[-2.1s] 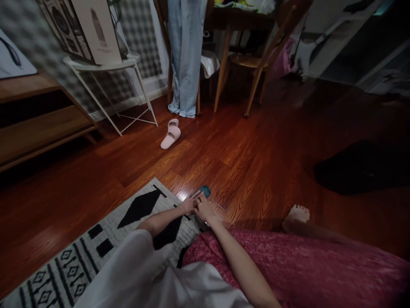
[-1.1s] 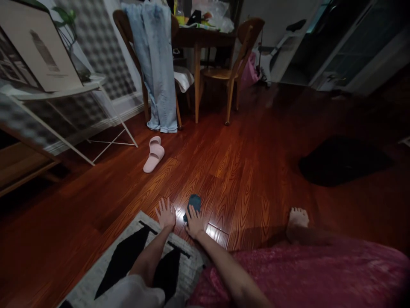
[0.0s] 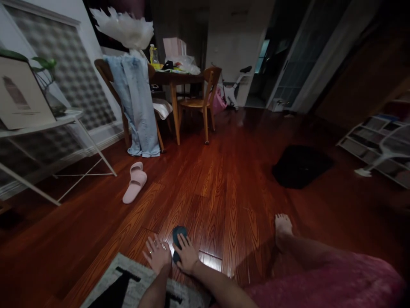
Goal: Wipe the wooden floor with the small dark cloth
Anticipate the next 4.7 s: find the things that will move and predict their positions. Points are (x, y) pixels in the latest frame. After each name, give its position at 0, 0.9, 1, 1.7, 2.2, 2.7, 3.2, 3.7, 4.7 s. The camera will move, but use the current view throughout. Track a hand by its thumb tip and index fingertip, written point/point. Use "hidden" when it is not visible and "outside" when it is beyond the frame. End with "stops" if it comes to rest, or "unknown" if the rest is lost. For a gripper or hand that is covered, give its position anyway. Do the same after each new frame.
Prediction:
small dark teal cloth: (179, 240) (182, 237) (195, 221) (204, 215) (214, 207) (231, 208) (194, 216) (243, 201) (202, 205)
right hand: (175, 264)/(172, 242) (179, 260)/(174, 235) (195, 237)/(190, 218) (201, 232)/(197, 214) (215, 221)/(210, 206) (215, 215)/(218, 207) (198, 233)/(189, 218) (236, 201)/(244, 197) (206, 218)/(198, 205)

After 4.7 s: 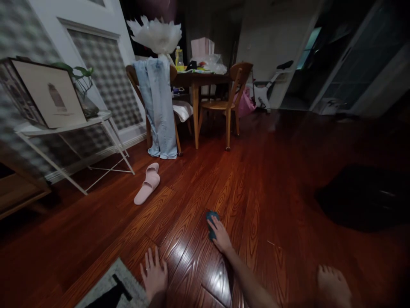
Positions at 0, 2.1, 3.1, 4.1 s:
small dark teal cloth: (213, 222) hidden (201, 244) (208, 201)

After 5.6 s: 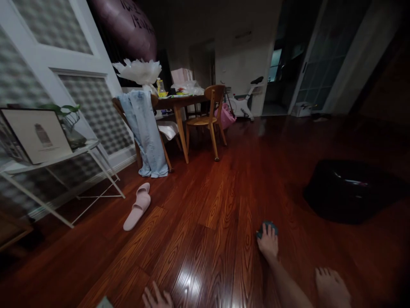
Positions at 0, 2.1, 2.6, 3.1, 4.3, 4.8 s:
small dark teal cloth: (268, 230) (194, 273) (266, 245) (204, 266) (204, 258) (229, 254)
right hand: (259, 234)/(264, 225) (191, 305)/(185, 273) (257, 251)/(259, 235) (202, 291)/(197, 262) (202, 284)/(197, 253) (220, 272)/(219, 249)

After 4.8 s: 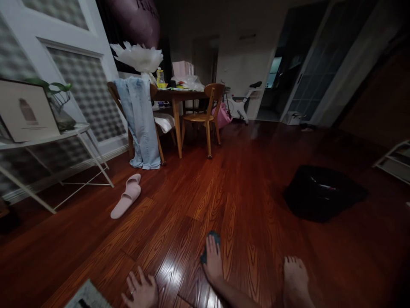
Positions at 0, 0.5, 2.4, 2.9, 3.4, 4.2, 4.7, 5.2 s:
small dark teal cloth: (211, 244) (181, 259) (233, 227) (276, 211) (282, 237) (272, 249) (267, 243) (265, 248)
right hand: (202, 259)/(203, 239) (180, 284)/(172, 257) (230, 227)/(231, 223) (268, 204)/(270, 201) (276, 242)/(272, 228) (261, 256)/(269, 241) (262, 257)/(262, 238) (254, 259)/(258, 241)

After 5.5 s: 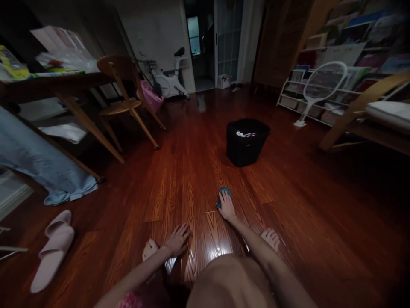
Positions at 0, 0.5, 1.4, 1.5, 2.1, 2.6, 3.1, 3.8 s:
small dark teal cloth: (224, 196) (195, 202) (213, 198) (213, 199) (206, 204) (209, 201) (212, 203) (209, 209)
left hand: (187, 245)/(195, 230) (194, 238)/(199, 223) (194, 246)/(196, 225) (194, 247)/(196, 225) (194, 252)/(195, 225) stops
right hand: (218, 206)/(218, 193) (196, 213)/(191, 201) (209, 209)/(207, 195) (208, 211)/(207, 197) (204, 216)/(200, 202) (208, 215)/(203, 200) (206, 217)/(206, 201) (207, 225)/(203, 207)

